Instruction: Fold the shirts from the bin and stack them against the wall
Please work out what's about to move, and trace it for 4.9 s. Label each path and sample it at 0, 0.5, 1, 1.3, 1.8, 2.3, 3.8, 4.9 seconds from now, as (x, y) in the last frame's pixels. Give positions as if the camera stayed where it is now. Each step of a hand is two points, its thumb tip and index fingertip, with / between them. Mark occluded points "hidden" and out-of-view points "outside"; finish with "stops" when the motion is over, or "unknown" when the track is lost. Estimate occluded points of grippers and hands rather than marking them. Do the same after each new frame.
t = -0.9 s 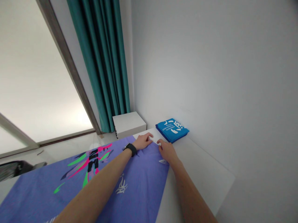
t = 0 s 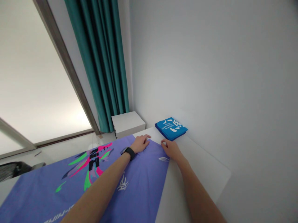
purple T-shirt with colorful print: (99, 188) (99, 187) (98, 188) (98, 192) (96, 195) (96, 194) (94, 199) (91, 203)
left hand: (149, 142)/(151, 138) (148, 141)/(150, 137) (148, 140)/(149, 137) (143, 145)/(146, 144) (132, 155)/(135, 151) (132, 156)/(135, 151) (134, 143)/(139, 144) (117, 157)/(119, 156)
right hand: (162, 144)/(161, 143) (166, 147)/(163, 144) (170, 148)/(165, 143) (168, 146)/(164, 142) (146, 162)/(146, 150) (164, 152)/(164, 145) (152, 155)/(149, 150) (136, 149)/(133, 146)

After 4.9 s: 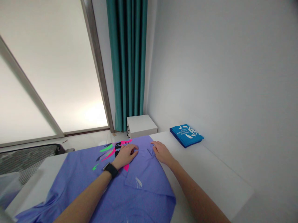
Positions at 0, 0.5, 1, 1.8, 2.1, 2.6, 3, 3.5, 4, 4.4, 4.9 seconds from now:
purple T-shirt with colorful print: (116, 185) (117, 183) (116, 184) (117, 190) (117, 191) (117, 192) (117, 192) (116, 192) (116, 192) (116, 190) (116, 188)
left hand: (138, 151)/(138, 150) (132, 151)/(135, 149) (135, 150)/(137, 148) (138, 168)/(137, 169) (130, 190)/(131, 188) (129, 185)/(130, 186) (128, 185)/(130, 187) (129, 185)/(130, 187) (128, 182)/(132, 180) (138, 153)/(139, 152) (146, 153)/(145, 149)
right hand: (154, 146)/(151, 144) (154, 146)/(153, 147) (157, 155)/(154, 150) (164, 178)/(157, 165) (165, 191)/(157, 174) (175, 193)/(171, 191) (179, 195)/(176, 198) (159, 175)/(154, 165) (141, 178)/(143, 161) (154, 167)/(149, 159) (154, 151)/(148, 146)

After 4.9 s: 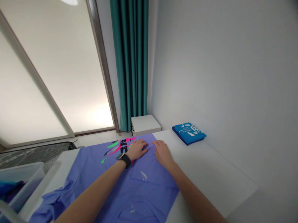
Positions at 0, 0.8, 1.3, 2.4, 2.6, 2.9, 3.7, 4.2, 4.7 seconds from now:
left hand: (148, 149)/(148, 146) (145, 146)/(146, 144) (143, 146)/(144, 144) (142, 145)/(143, 146) (142, 145)/(143, 146) (142, 145)/(144, 146) (142, 145)/(143, 146) (144, 143)/(144, 144) (163, 143)/(157, 147)
right hand: (156, 147)/(151, 143) (156, 144)/(154, 144) (157, 144)/(154, 142) (159, 145)/(158, 145) (159, 146)/(159, 146) (161, 143)/(160, 144) (153, 167)/(154, 154) (152, 172)/(154, 157) (152, 171)/(153, 157)

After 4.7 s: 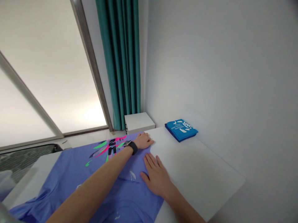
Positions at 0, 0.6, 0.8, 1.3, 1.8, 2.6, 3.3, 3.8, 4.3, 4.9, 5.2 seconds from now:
left hand: (154, 142)/(149, 145) (154, 142)/(150, 146) (154, 143)/(150, 144) (151, 138)/(148, 140) (135, 142)/(135, 144) (139, 150)/(142, 142) (136, 159)/(138, 149) (129, 151)/(131, 144) (128, 153)/(131, 146) stops
right hand: (141, 173)/(144, 157) (141, 173)/(144, 157) (141, 172)/(144, 157) (141, 173)/(144, 157) (144, 162)/(145, 151) (141, 157)/(145, 145) (146, 157)/(149, 146) (145, 157)/(149, 146) (125, 181)/(127, 163) (145, 160)/(148, 149) (137, 162)/(139, 149)

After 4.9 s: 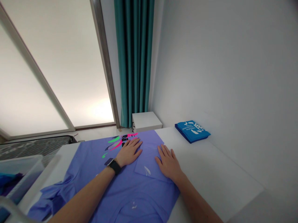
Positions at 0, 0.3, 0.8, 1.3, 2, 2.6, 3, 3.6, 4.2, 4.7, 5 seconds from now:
left hand: (142, 150)/(143, 142) (142, 150)/(144, 142) (152, 154)/(154, 144) (148, 156)/(149, 146) (148, 155)/(147, 144) (147, 156)/(148, 146) (147, 156)/(148, 146) (148, 156)/(149, 147) (120, 175)/(122, 159) (116, 182)/(120, 165) (117, 183)/(120, 165)
right hand: (156, 157)/(159, 147) (150, 158)/(151, 146) (157, 154)/(158, 144) (157, 154)/(158, 144) (168, 148)/(166, 143) (159, 177)/(156, 160) (166, 188)/(160, 168) (167, 191)/(162, 167) (137, 163)/(140, 150) (135, 168)/(139, 154) (134, 170)/(138, 155)

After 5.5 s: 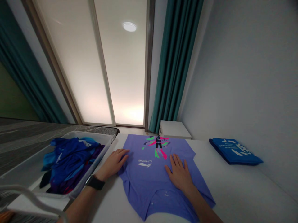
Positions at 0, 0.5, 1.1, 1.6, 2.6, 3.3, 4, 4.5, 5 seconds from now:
left hand: (127, 156)/(130, 152) (106, 147)/(116, 147) (94, 148)/(104, 147) (113, 148)/(114, 145) (129, 152)/(129, 153) (127, 150)/(128, 153) (135, 175)/(130, 180) (122, 193)/(121, 198) (126, 185)/(127, 182)
right hand: (166, 166)/(170, 157) (133, 174)/(130, 171) (116, 167)/(113, 165) (142, 154)/(144, 156) (142, 157)/(141, 156) (143, 183)/(139, 182) (138, 204)/(135, 184) (136, 207)/(133, 184) (138, 203)/(133, 185)

